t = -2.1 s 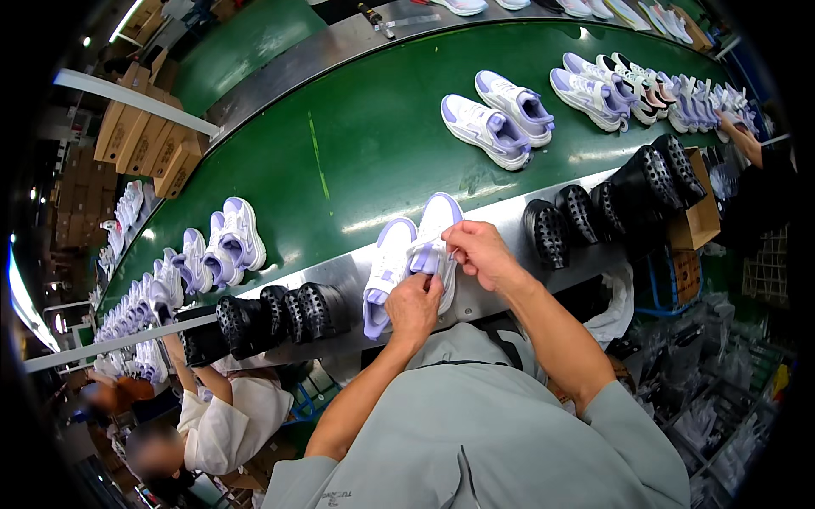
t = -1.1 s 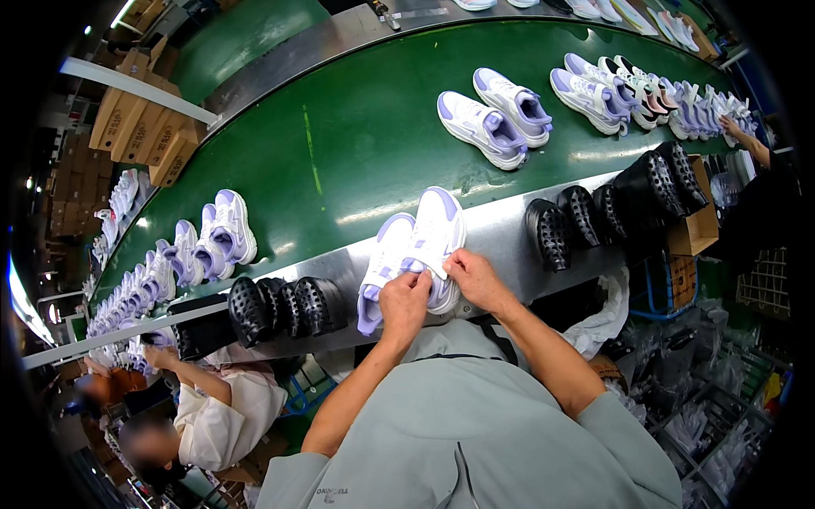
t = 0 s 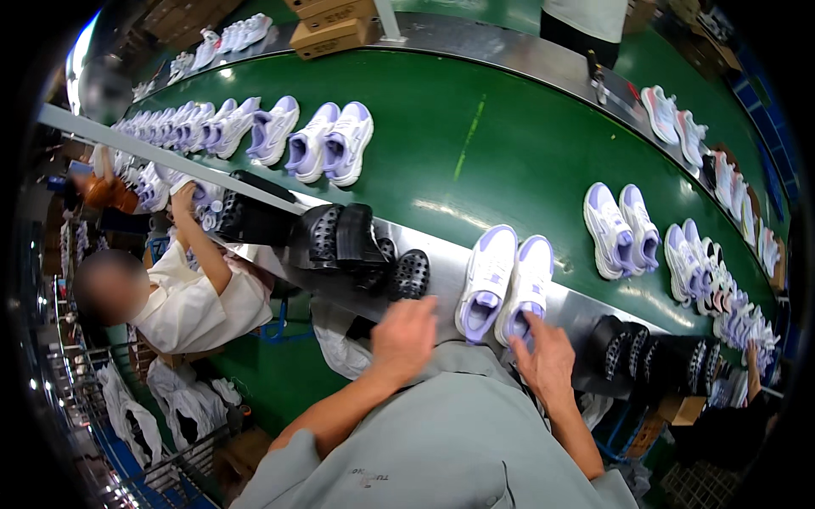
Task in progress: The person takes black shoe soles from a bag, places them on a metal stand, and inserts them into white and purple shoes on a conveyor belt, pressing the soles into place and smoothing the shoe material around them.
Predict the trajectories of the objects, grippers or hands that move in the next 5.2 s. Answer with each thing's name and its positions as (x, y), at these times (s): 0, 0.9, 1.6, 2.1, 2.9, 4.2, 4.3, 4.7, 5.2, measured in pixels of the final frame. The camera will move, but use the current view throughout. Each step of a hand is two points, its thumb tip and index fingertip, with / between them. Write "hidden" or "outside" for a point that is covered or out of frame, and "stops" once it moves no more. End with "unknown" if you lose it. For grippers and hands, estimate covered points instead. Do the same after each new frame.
white and purple sneaker: (527, 288) (562, 208) (530, 199) stops
white and purple sneaker: (486, 282) (521, 206) (483, 192) stops
stack of black perforated shoe inserts: (321, 239) (323, 244) (311, 229) (301, 240) (287, 236) (287, 236) (287, 236) (294, 225) (303, 214)
small stack of black perforated shoe inserts: (357, 237) (357, 237) (321, 219) (388, 196) (418, 201) (349, 259) (322, 238) (306, 231) (303, 248)
left hand: (432, 323)/(430, 296) (325, 284)/(297, 238) (329, 267)/(326, 263) (334, 271)/(313, 250) (334, 287)/(304, 279) (332, 265)/(336, 241) (315, 271)/(297, 255) (344, 255)/(308, 241) (347, 259)/(315, 249)
right hand: (511, 340)/(533, 308) (545, 241)/(549, 198) (334, 262)/(313, 240) (331, 243)/(313, 199) (421, 181)/(446, 154) (350, 230)/(369, 190) (331, 207)/(347, 182) (298, 209)/(314, 169) (299, 259)/(279, 237)

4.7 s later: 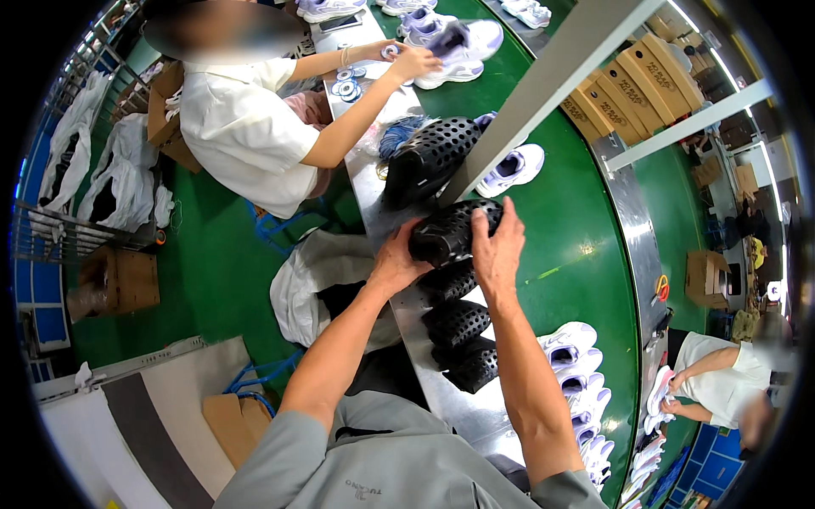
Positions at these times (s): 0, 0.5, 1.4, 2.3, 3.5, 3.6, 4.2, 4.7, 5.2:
white and purple sneaker: (567, 342) (567, 342) (567, 342) (567, 342) (567, 342) (567, 342) (569, 325) (576, 329) hidden
stack of black perforated shoe inserts: (458, 223) (460, 214) (454, 235) (451, 233) (462, 255) stops
small stack of black perforated shoe inserts: (452, 232) (432, 238) hidden hidden hidden hidden hidden hidden hidden
left hand: (432, 265)/(416, 219) (430, 270)/(412, 231) (431, 269)/(402, 210) (431, 256)/(408, 217) (441, 294)/(446, 255) (452, 306)/(461, 276) (520, 337)/(539, 345) (533, 352)/(544, 344) (413, 478)/(423, 478)
right hand: (474, 214)/(509, 201) (424, 246)/(435, 214) (444, 277)/(462, 246) (480, 263)/(497, 231) (555, 428)/(572, 429) (555, 428)/(574, 429) (543, 412)/(558, 405) (527, 438)/(536, 437) (302, 444)/(305, 445)

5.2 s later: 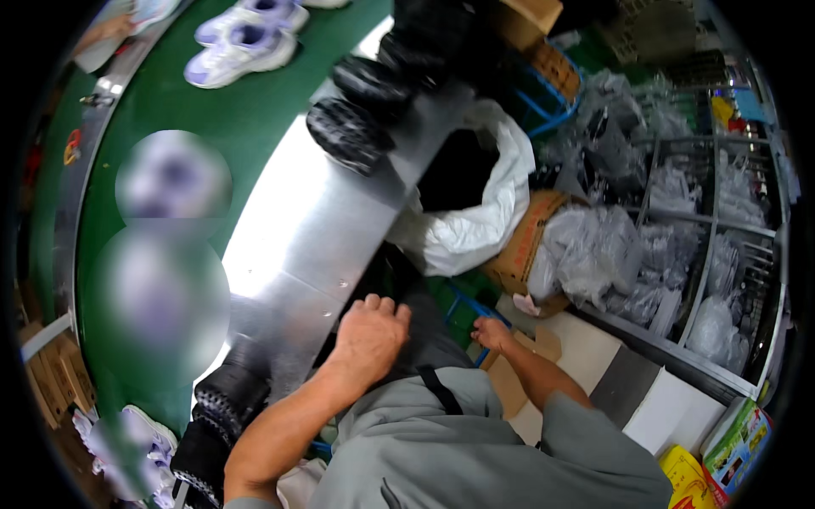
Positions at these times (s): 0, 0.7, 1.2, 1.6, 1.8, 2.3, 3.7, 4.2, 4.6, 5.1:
thin stack of black perforated shoe inserts: hidden hidden hidden hidden hidden hidden (339, 382) (210, 398) (212, 404) hidden
left hand: (399, 339)/(396, 317) (360, 296)/(365, 286) (358, 300)/(365, 288) (368, 305)/(369, 295) (375, 305)/(376, 292) (371, 310)/(370, 297) (303, 401)/(273, 383) (251, 400)/(236, 425) (259, 409)/(245, 422) (423, 352)/(416, 336)
right hand: (481, 338)/(481, 332) (486, 364)/(486, 360) (475, 338)/(475, 338) (418, 183)/(422, 161) (408, 162)/(408, 148) (391, 185)/(389, 168) (333, 408)/(283, 341) (199, 433)/(169, 389) (193, 438)/(167, 401) (465, 274)/(464, 257)

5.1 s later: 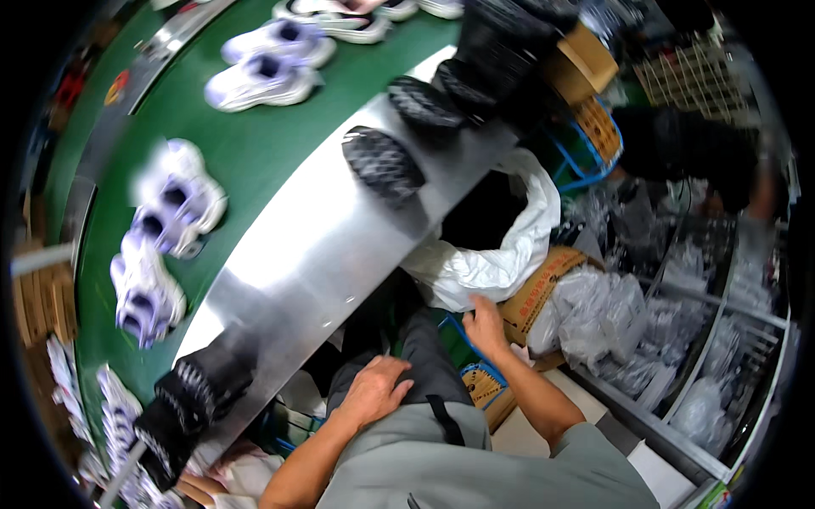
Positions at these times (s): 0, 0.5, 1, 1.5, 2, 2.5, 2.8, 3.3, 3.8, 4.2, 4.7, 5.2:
thick stack of black perforated shoe inserts: hidden hidden hidden hidden (507, 244) (479, 264) (479, 270) (348, 361) (167, 402) (176, 391) (187, 399) (181, 404)
white woven sack: (486, 235) (467, 225) (472, 225) (475, 230) (488, 230) (488, 230) (488, 230) (488, 230) hidden hidden hidden hidden
left hand: (409, 380)/(406, 363) (436, 300)/(427, 297) (444, 289)/(436, 283) (451, 284)/(446, 276) (480, 224)/(496, 247) (461, 254)/(466, 246) (465, 255)/(464, 240) (340, 352)/(331, 307) (219, 409)/(210, 421) (214, 390)/(201, 406) (222, 399)/(209, 408) (219, 397)/(211, 405)
right hand: (465, 313)/(468, 295) (486, 229)/(488, 222) (486, 246)/(493, 227) (488, 260)/(498, 235) (501, 258)/(526, 234) (509, 256)/(492, 249) (491, 259)/(492, 246) (349, 362)/(351, 297) (131, 384)/(141, 376) (141, 391)/(153, 388) (158, 398)/(147, 372) (177, 418)/(140, 394)

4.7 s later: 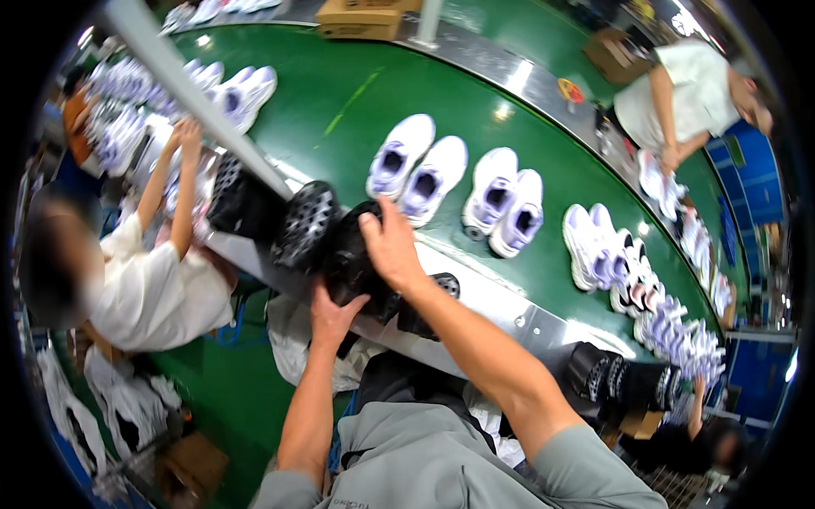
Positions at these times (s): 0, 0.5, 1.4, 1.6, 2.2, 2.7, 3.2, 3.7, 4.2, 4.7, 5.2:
thin stack of black perforated shoe inserts: hidden hidden hidden hidden hidden hidden (350, 257) (355, 264) (357, 264) (502, 255) (504, 347)
thick stack of black perforated shoe inserts: (354, 252) (359, 250) (369, 248) (358, 254) (355, 259) (356, 259) (342, 293) (310, 340) (311, 358) (365, 328) (373, 268)
left hand: (365, 295)/(330, 269) (365, 291)/(333, 270) (376, 282)/(339, 259) (367, 286)/(330, 268) (359, 290)/(324, 272) (359, 287)/(306, 263) (329, 327)/(291, 302) (316, 372)/(273, 357) (332, 387)/(285, 374) (372, 351)/(320, 331) (379, 299)/(329, 280)
right hand: (363, 220)/(381, 195) (376, 272)/(386, 206) (382, 205)/(394, 203) (366, 215)/(376, 215) (353, 200)/(347, 219) (376, 191)/(364, 209) (362, 236)/(370, 237) (360, 244)/(387, 237) (362, 250)/(380, 251) (534, 249)/(506, 224) (538, 345)/(516, 323)

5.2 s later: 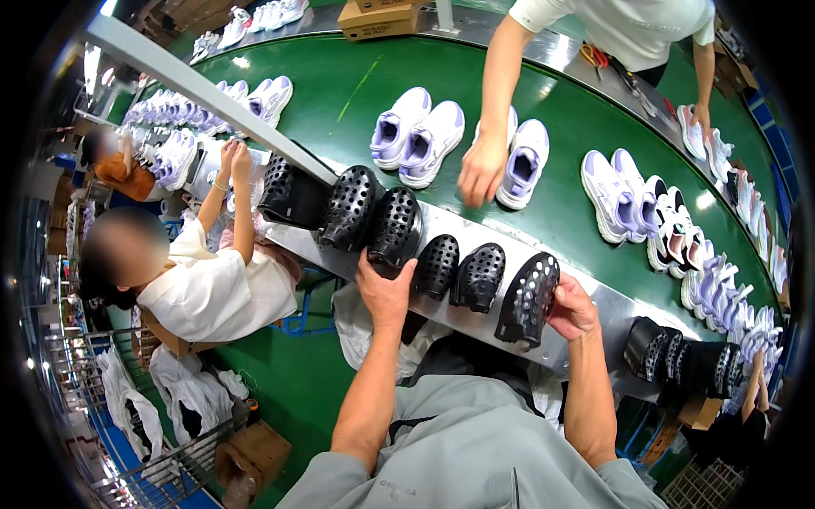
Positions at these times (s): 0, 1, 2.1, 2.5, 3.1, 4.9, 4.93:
thin stack of black perforated shoe inserts: (527, 299) (574, 367) (581, 379) (585, 378) (679, 402) hidden hidden
white woven sack: hidden hidden hidden (607, 436) (607, 436) (564, 393) (564, 392)
left hand: (410, 263)/(362, 249) (434, 286)/(404, 259) (417, 265)/(409, 249) (594, 354)/(595, 335) (622, 370)/(621, 358) (535, 391)/(541, 392) (532, 396)/(536, 399)
right hand: (561, 293)/(538, 273) (602, 366)/(587, 346) (608, 380)/(596, 356) (608, 374)/(595, 355) (666, 415)/(679, 416) (515, 410)/(532, 412) (513, 412)/(531, 413)

